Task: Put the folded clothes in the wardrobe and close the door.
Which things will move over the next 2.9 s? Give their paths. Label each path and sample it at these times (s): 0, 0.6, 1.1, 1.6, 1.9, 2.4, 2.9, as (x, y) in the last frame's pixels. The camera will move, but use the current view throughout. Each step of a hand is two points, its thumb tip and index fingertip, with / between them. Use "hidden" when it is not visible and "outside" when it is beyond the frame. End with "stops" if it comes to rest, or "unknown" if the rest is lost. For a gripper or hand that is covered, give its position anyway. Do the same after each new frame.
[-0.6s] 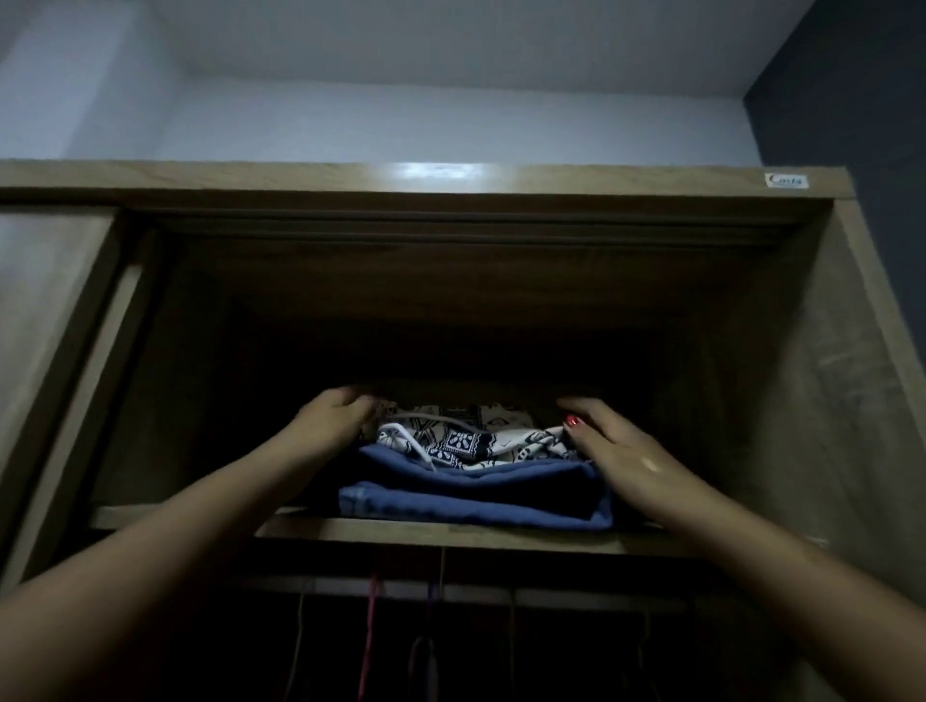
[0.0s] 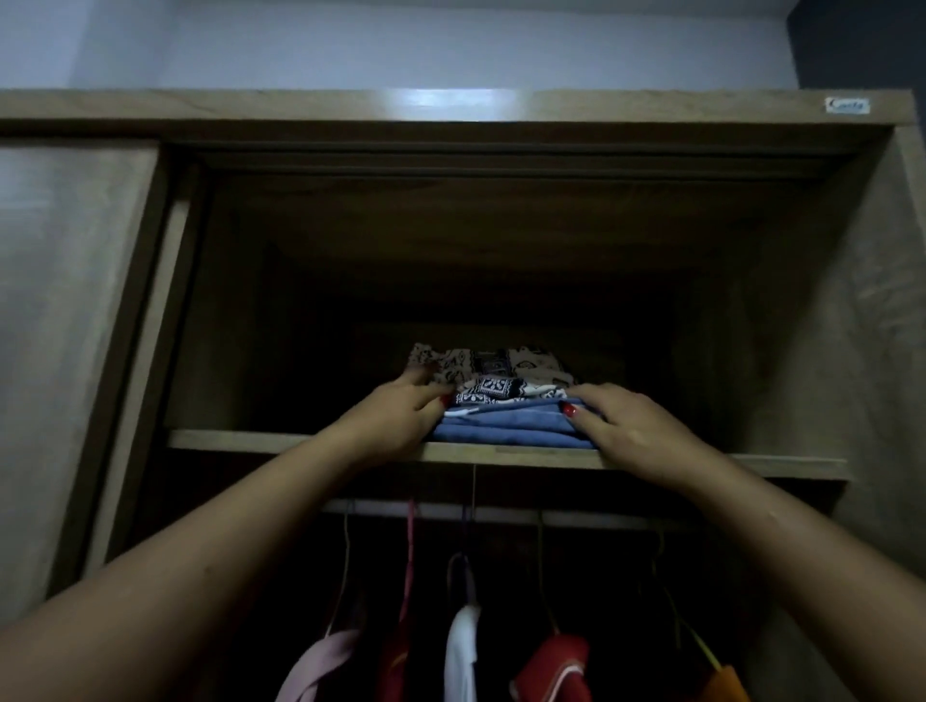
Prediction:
stack of folded clothes (blue jeans and patterned garment): (501, 402) (441, 415) hidden hidden hidden hidden hidden
wooden sliding wardrobe door: (58, 362) (58, 362) outside outside outside outside outside
left hand: (444, 395)/(453, 376) outside outside outside outside outside outside
right hand: (568, 407)/(559, 401) outside outside outside outside unknown

